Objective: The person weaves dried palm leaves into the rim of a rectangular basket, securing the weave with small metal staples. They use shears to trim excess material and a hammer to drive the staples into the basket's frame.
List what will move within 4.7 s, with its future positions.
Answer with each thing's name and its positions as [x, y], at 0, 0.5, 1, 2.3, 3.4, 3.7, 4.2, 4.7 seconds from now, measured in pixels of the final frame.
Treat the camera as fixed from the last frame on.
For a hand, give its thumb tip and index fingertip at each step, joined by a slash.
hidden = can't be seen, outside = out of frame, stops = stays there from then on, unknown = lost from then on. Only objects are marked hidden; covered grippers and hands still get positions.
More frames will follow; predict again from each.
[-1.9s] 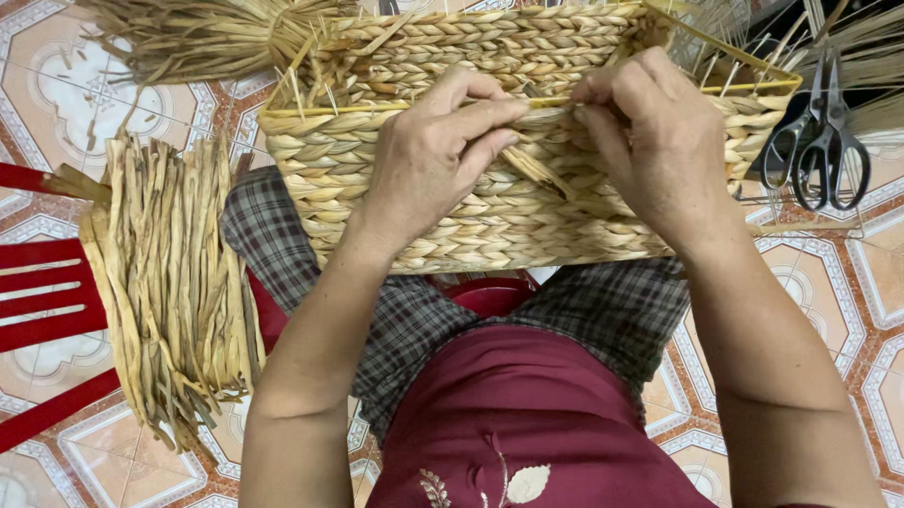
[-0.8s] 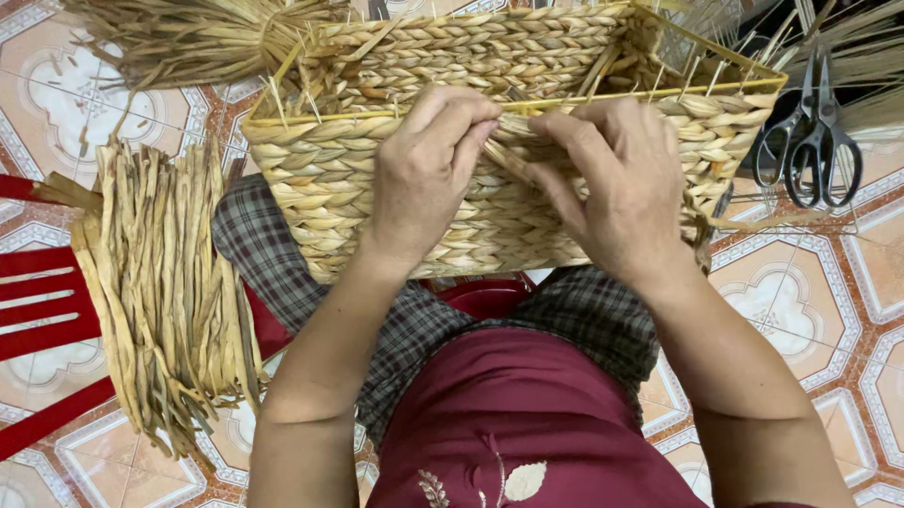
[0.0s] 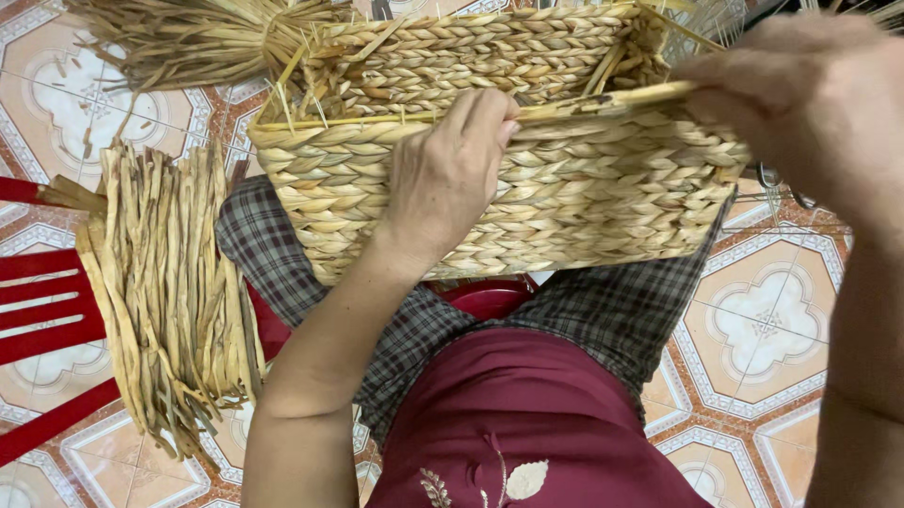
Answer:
pale dried leaf strand: [621, 102] [621, 148] [551, 165] [510, 53] [603, 51] [548, 89] [578, 107] [600, 120]
darker dried leaf strand: hidden hidden hidden [527, 125] [608, 152] [604, 147] [622, 165] [630, 179]
left hand: [512, 117]/[504, 118] [511, 157]/[518, 149] [507, 159]/[511, 140] [512, 164]/[496, 136] [504, 140]/[501, 107] [499, 134]/[503, 110] [505, 119]/[502, 90] [535, 148]/[554, 129]
right hand: [688, 101]/[687, 73] [583, 130]/[576, 113] [549, 148]/[535, 117] [513, 3]/[522, 3] [547, 17]/outside [554, 94]/[538, 80] [612, 100]/[590, 91] [630, 109]/[613, 113]

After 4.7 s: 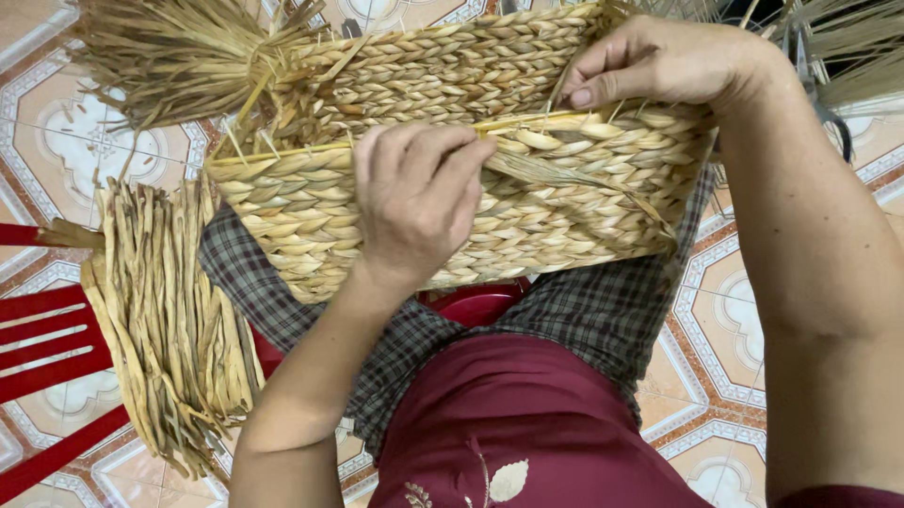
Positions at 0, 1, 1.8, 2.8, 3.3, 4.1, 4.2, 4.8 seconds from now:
pale dried leaf strand: [544, 119] [578, 81] [471, 132] [594, 184] [534, 137] [570, 211] stops
darker dried leaf strand: [572, 175] [584, 196] [584, 196] [519, 204] [589, 49] [556, 140] [562, 130] [542, 134]
left hand: [478, 156]/[489, 137] [576, 131]/[574, 117] [431, 146]/[431, 133] [441, 163]/[477, 124] [481, 120]/[476, 105] [512, 139]/[521, 123] [510, 135]/[515, 123] [502, 128]/[500, 122]
right hand: [577, 103]/[564, 107] [556, 48]/[539, 57] outside [560, 201]/[527, 202] [559, 173]/[547, 152] [582, 142]/[596, 126] [591, 142]/[591, 115] [573, 156]/[543, 130]

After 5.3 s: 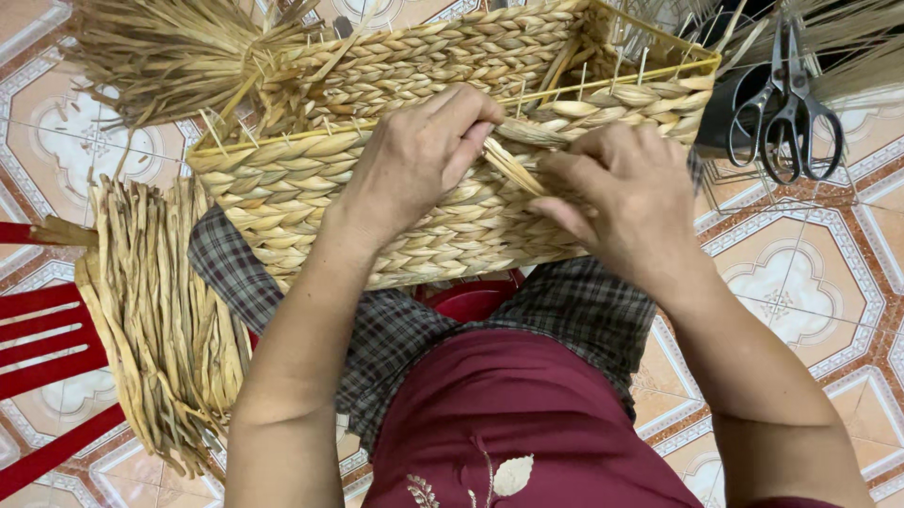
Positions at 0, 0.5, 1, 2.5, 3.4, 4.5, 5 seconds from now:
rectangular woven basket: [455, 150] [457, 153] [454, 152] [449, 159] [448, 165] [440, 172] [440, 172]
pale dried leaf strand: [520, 172] [622, 62] [659, 126] [549, 161] [572, 175] [573, 154] [594, 160]
darker dried leaf strand: [537, 134] [545, 134] [531, 152] [702, 145] [636, 138] [590, 174] [590, 188]
left hand: [489, 129]/[489, 115] [499, 122]/[495, 114] [516, 123]/[520, 113] [535, 124]/[539, 116] [524, 141]/[528, 129] [538, 142]/[552, 134] [325, 156]/[276, 122]
right hand: [544, 199]/[556, 165] [543, 134]/[538, 113] [561, 148]/[575, 106] [567, 139]/[573, 114] [600, 193]/[617, 180] [604, 156]/[627, 152] [658, 148]/[659, 142]

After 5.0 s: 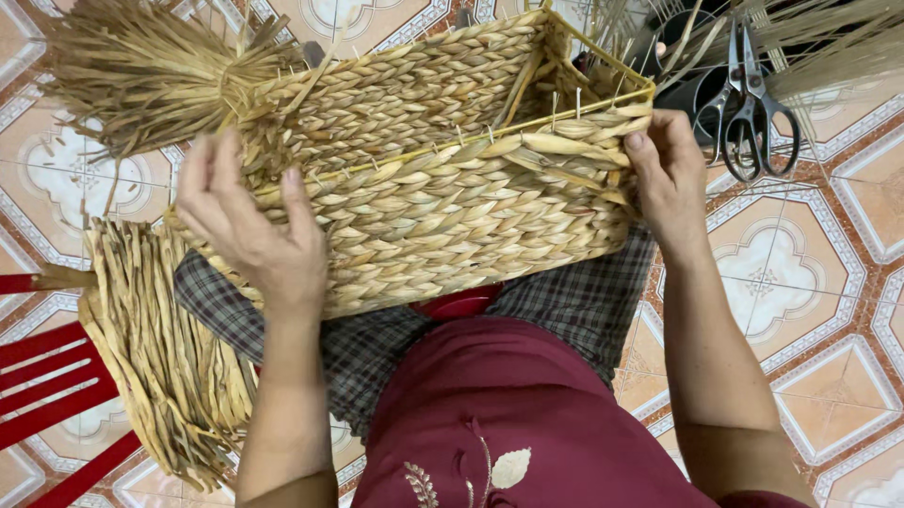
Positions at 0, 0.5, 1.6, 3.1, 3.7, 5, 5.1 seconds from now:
pale dried leaf strand: [572, 147] [566, 172] [529, 161] [719, 212] [596, 144] [588, 170] [639, 213]
darker dried leaf strand: [562, 174] [562, 174] [578, 97] [577, 162] [609, 214] [684, 113] [638, 135]
left hand: [294, 171]/[240, 142] [471, 182]/[467, 146] [513, 146]/[519, 139] [540, 133]/[539, 126] [559, 139]/[570, 124] [579, 139]/[579, 133] [582, 142]/[585, 134]
right hand: [634, 129]/[636, 122] [629, 160]/[634, 148] [534, 162]/[536, 149] [567, 139]/[566, 122] [618, 154]/[640, 145] [602, 148]/[621, 127] [622, 144]/[645, 124]

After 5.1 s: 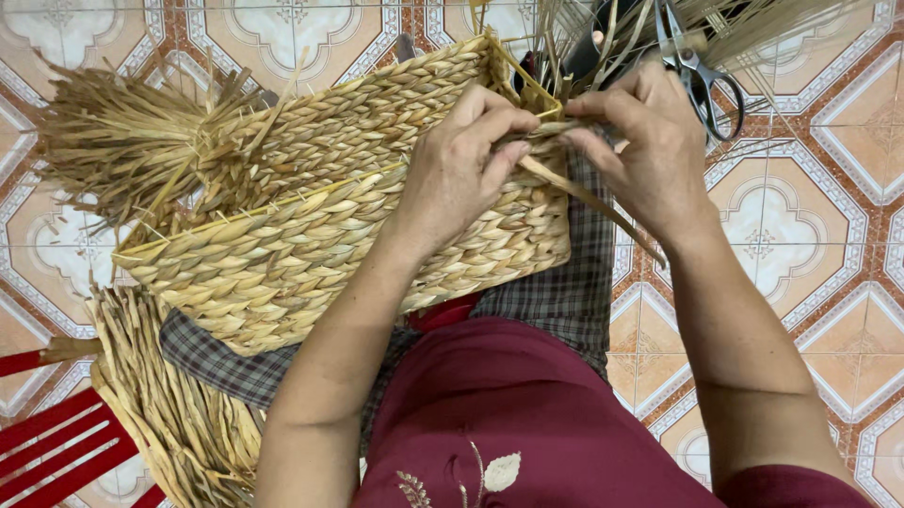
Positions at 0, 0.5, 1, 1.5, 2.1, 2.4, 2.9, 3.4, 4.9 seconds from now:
pale dried leaf strand: [590, 200] [593, 187] [606, 139] [596, 165] [590, 159] [601, 135] [574, 141] [585, 145] [609, 154]
darker dried leaf strand: [562, 128] [582, 123] [582, 127] [593, 136] [577, 130] [571, 114] [552, 123] [574, 116] [619, 85]
left hand: [523, 141]/[524, 133] [514, 145]/[507, 105] [531, 148]/[529, 133] [529, 164]/[532, 148] [527, 165]/[527, 151] [525, 170]/[519, 155] [525, 174]/[521, 163] [524, 162]/[521, 153] [501, 137]/[504, 110]
right hand: [562, 138]/[580, 115] [593, 148]/[603, 128] [662, 130]/[668, 120] [647, 165]/[652, 150] [622, 138]/[620, 129] [644, 116]/[643, 110] [610, 117]/[605, 106] [557, 105]/[551, 92] [696, 57]/[690, 59]

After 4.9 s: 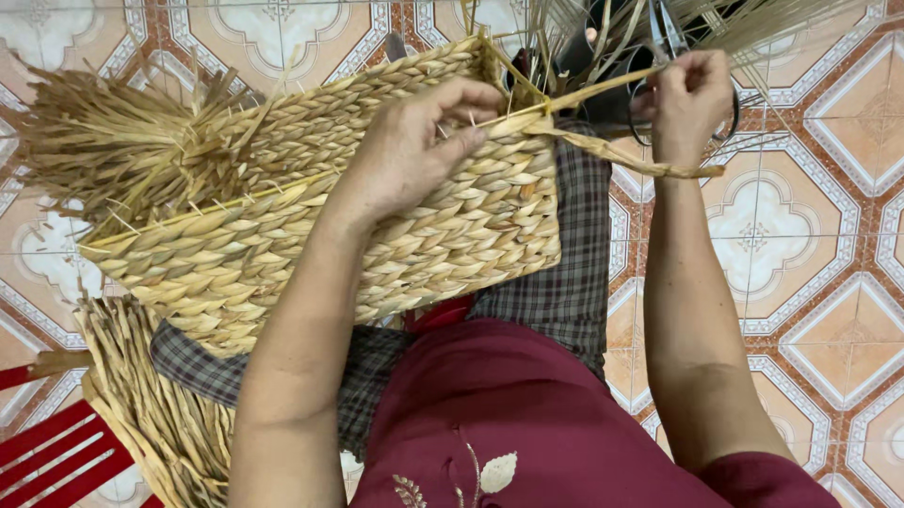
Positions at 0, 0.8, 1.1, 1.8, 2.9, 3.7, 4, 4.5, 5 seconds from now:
rectangular woven basket: [336, 198] [333, 193] [332, 196] [296, 207] [305, 213] [292, 221] [289, 221] stops
darker dried leaf strand: [600, 87] [577, 90] [577, 90] [577, 90] [577, 90] hidden hidden hidden hidden
large black-handled shears: [675, 45] [675, 45] [675, 45] [640, 67] [629, 155] [484, 156] [442, 176] [419, 174] [353, 186]
left hand: [485, 141]/[488, 114] [481, 147]/[466, 145] [469, 158]/[457, 154] [247, 128]/[250, 123] [471, 85]/[470, 64] [435, 63]/[434, 54] [411, 88]/[403, 82] [402, 77]/[413, 67] [359, 72]/[362, 57]
right hand: [675, 59]/[670, 61] [591, 86]/[586, 90] [582, 116]/[575, 116] [659, 105]/[675, 81] [668, 192]/[694, 112] [576, 151]/[579, 84] [570, 171]/[560, 83] [552, 157]/[542, 89] [531, 170]/[522, 77]

